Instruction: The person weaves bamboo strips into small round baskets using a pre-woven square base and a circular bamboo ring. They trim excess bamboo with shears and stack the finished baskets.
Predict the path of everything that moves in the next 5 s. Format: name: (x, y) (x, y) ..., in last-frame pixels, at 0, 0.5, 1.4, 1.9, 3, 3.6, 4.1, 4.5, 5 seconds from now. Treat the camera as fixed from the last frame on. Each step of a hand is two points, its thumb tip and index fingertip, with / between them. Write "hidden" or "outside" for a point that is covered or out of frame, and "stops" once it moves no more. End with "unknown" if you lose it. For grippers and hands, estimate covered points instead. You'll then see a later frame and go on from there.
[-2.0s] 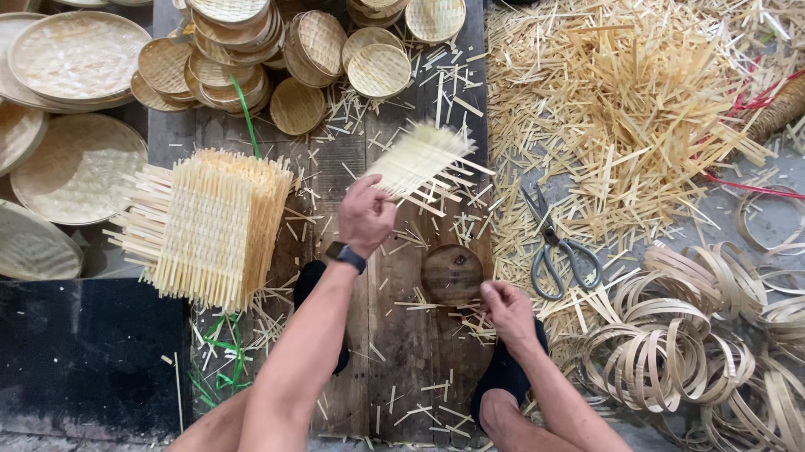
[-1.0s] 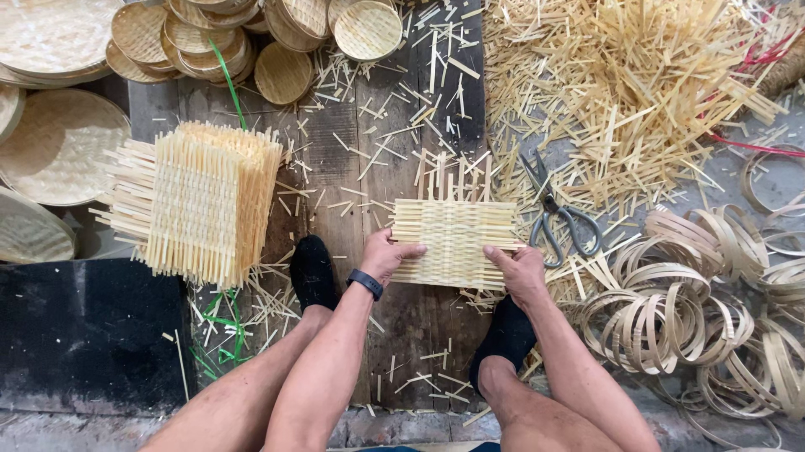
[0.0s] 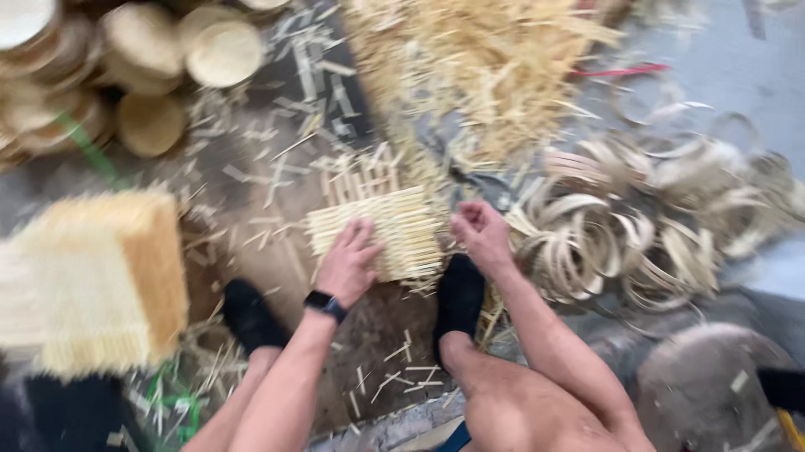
woven bamboo mat (basket base): (377, 234) (394, 235) (371, 242) stops
bamboo ring: hidden (733, 252) (458, 283) (430, 324) (407, 280) (379, 232) (383, 229) (389, 227) (390, 233)
left hand: (370, 273)/(383, 243) (390, 271)/(382, 240) (428, 238)/(447, 232) (382, 228)/(403, 276) (368, 233)/(370, 246) (346, 225)/(341, 223) (354, 232)/(350, 230) (359, 230)/(353, 226) (361, 233)/(355, 231)
right hand: (460, 216)/(464, 206) (698, 251)/(708, 252) (467, 260)/(470, 227) (415, 277)/(400, 262) (422, 220)/(428, 249) (411, 226)/(415, 216) (411, 220)/(417, 215) stops

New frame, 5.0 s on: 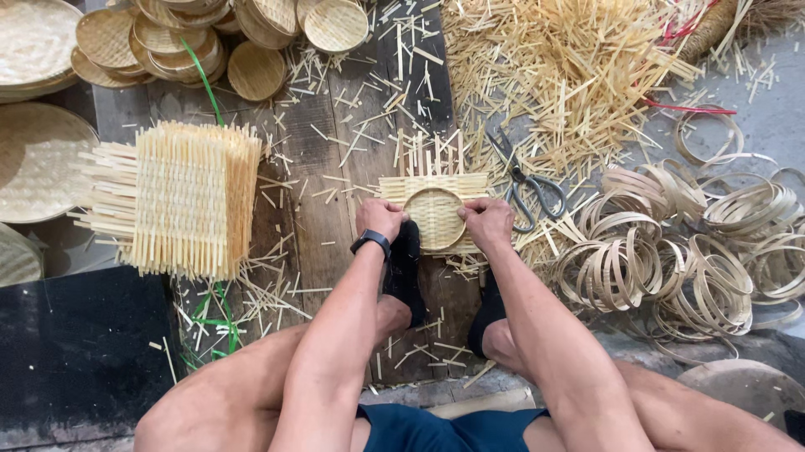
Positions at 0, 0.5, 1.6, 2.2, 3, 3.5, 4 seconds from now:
woven bamboo mat (basket base): (434, 213) (434, 213) (464, 203) (467, 207) (459, 207) (453, 211) (448, 213)
bamboo ring: (433, 218) (430, 217) (457, 208) (458, 209) (449, 208) (445, 211) (441, 213)
left hand: (404, 213)/(398, 211) (399, 213)/(396, 215) (451, 173)/(447, 174) (451, 175)/(451, 174) (431, 184)/(415, 178) (420, 185)/(414, 194) (418, 189)/(415, 195)
right hand: (460, 210)/(467, 205) (459, 211)/(466, 206) (443, 230)/(442, 243) (470, 181)/(478, 188) (438, 166)/(445, 175) (432, 168)/(445, 178) (442, 168)/(443, 186)

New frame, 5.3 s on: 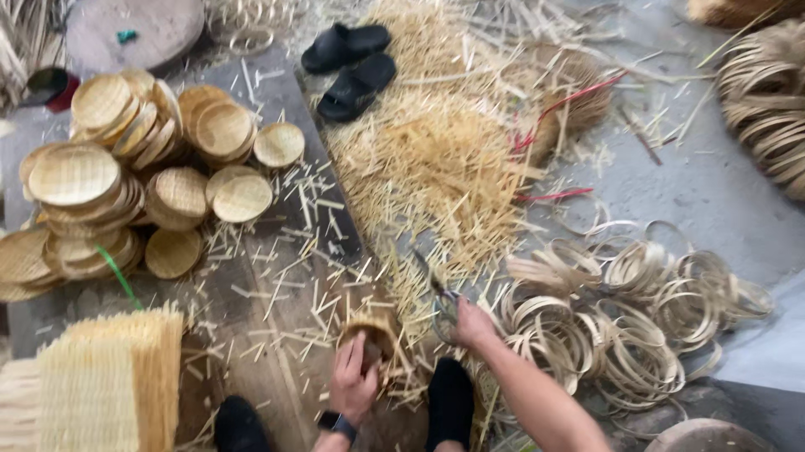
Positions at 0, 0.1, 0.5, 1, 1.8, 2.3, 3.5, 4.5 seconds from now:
woven bamboo mat (basket base): (369, 342) (365, 331) (356, 338) (353, 338) (359, 341) (359, 344) (356, 348) (351, 358)
round dark wooden mold: (371, 347) (368, 337) (358, 344) (356, 343) (360, 348) (359, 351) (356, 352) (353, 363)
metal shears: (440, 295) (444, 308) (441, 344) (427, 350) (413, 366) (429, 353) (420, 332) (412, 339)
left hand: (372, 366)/(360, 333) (372, 357)/(357, 327) (371, 345)/(342, 332) (369, 349)/(342, 333) (368, 360)/(349, 341) (373, 354)/(345, 348) (365, 368)/(350, 343) (366, 377)/(352, 351)
right hand: (457, 328)/(464, 308) (454, 342)/(457, 326) (435, 364)/(447, 371) (411, 368)/(423, 379) (405, 385)/(417, 395) (432, 373)/(448, 347) (433, 340)/(446, 328) (427, 346)/(440, 333)

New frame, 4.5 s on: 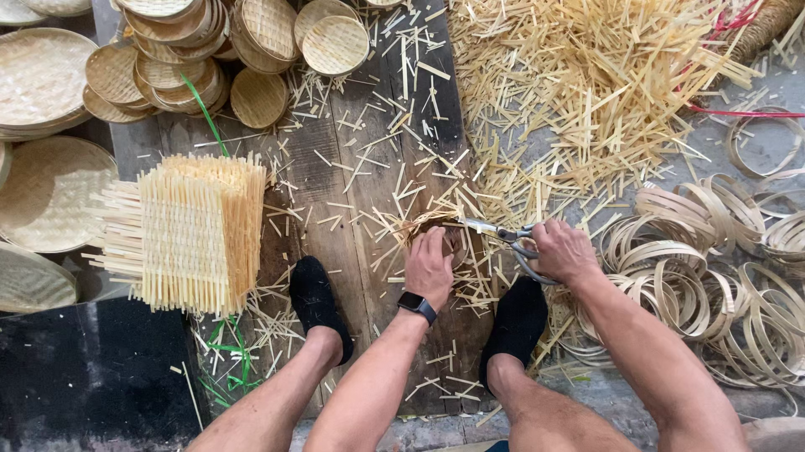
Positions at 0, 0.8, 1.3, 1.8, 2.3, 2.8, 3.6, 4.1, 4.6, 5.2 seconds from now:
woven bamboo mat (basket base): (438, 236) (440, 234) (436, 234) (446, 237) (446, 242) (447, 246) (467, 259) (468, 234) (462, 230) (479, 224)
round dark wooden mold: (439, 241) (439, 239) (438, 241) (446, 241) (449, 243) (446, 245) (464, 252) (467, 228) (461, 226) (485, 234)
metal shears: (508, 235) (507, 234) (509, 242) (517, 236) (508, 231) (562, 194) (581, 178) stops
left hand: (449, 258)/(441, 229) (446, 253)/(430, 228) (448, 253)/(434, 230) (457, 253)/(452, 231) (453, 258)/(454, 231) (431, 229)/(418, 221) (448, 223)/(449, 220) (443, 234)/(451, 235) (444, 236)/(451, 235) (466, 210)/(466, 199)
right hand: (523, 247)/(542, 236) (524, 237)/(536, 236) (509, 257)/(542, 235) (525, 249)/(546, 232) (531, 247)/(546, 232) (534, 229)/(559, 234) (482, 236)/(485, 236) (488, 232)/(490, 239) (484, 239)/(478, 231) (475, 226)/(491, 226)

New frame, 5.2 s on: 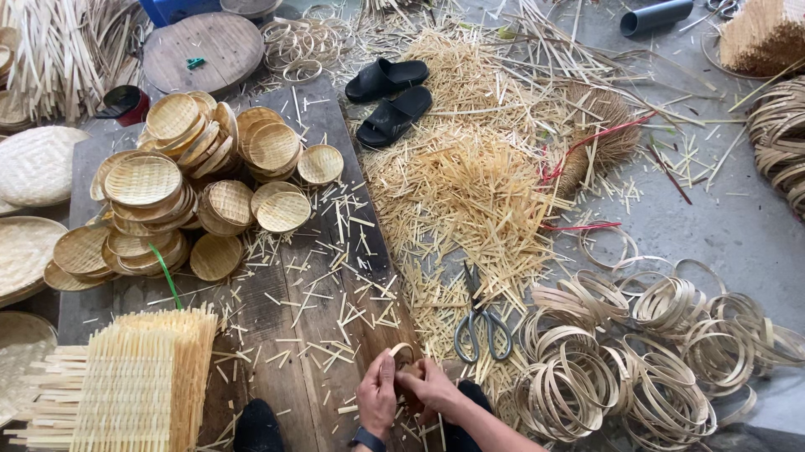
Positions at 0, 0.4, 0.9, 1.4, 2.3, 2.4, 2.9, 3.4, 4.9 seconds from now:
woven bamboo mat (basket base): (400, 369) (401, 368) (357, 381) (265, 181) stops
round dark wooden mold: (409, 379) (408, 375) (413, 385) (407, 390) (379, 371) (383, 364) (384, 360) hidden hidden
woven bamboo mat (basket base): hidden hidden hidden hidden (105, 404) (105, 404) (68, 399) (380, 365) (394, 361)
left hand: (388, 359)/(388, 350) (386, 350)/(388, 347) (332, 350)/(337, 365) (303, 273)/(315, 272) (344, 373)/(330, 365) (277, 363)/(258, 357) (101, 405)/(86, 403) (374, 420)/(385, 394) (357, 373)/(301, 365)
right hand: (399, 373)/(414, 371) (405, 367)/(407, 368) (423, 371)/(414, 376) (414, 376)/(413, 383) (396, 373)/(395, 367) (402, 370)/(405, 358) (412, 369)/(411, 375) (413, 358)/(410, 350) (617, 323)/(621, 319)

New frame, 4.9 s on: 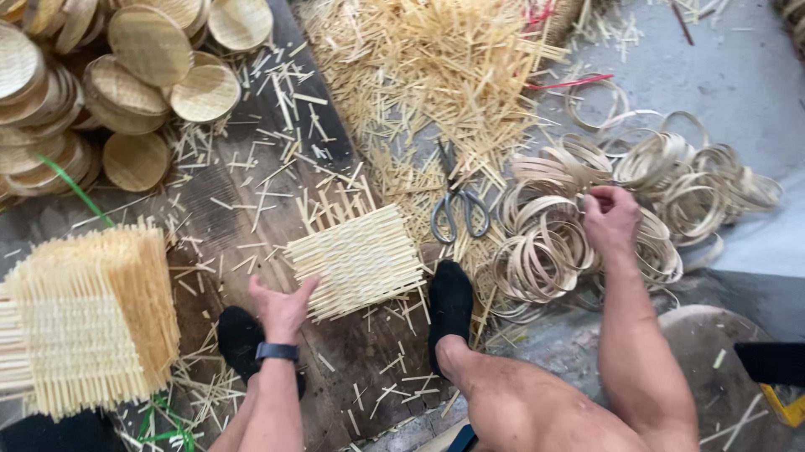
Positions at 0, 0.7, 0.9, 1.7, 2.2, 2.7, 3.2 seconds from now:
bamboo ring: (585, 207) (505, 230) (432, 253) (396, 350) (365, 310) (348, 279) (342, 289)
left hand: (316, 279)/(252, 277) (386, 264)/(380, 243) (383, 254)/(399, 239) (305, 238)/(353, 291) (270, 248)/(324, 263) (292, 241)/(315, 256) (308, 241)/(305, 257)
right hand: (591, 198)/(595, 193) (572, 220)/(548, 228) (470, 225)/(452, 230) (352, 307)/(344, 297) (319, 269)/(324, 255) (363, 212)/(360, 243) (346, 234)/(374, 255)

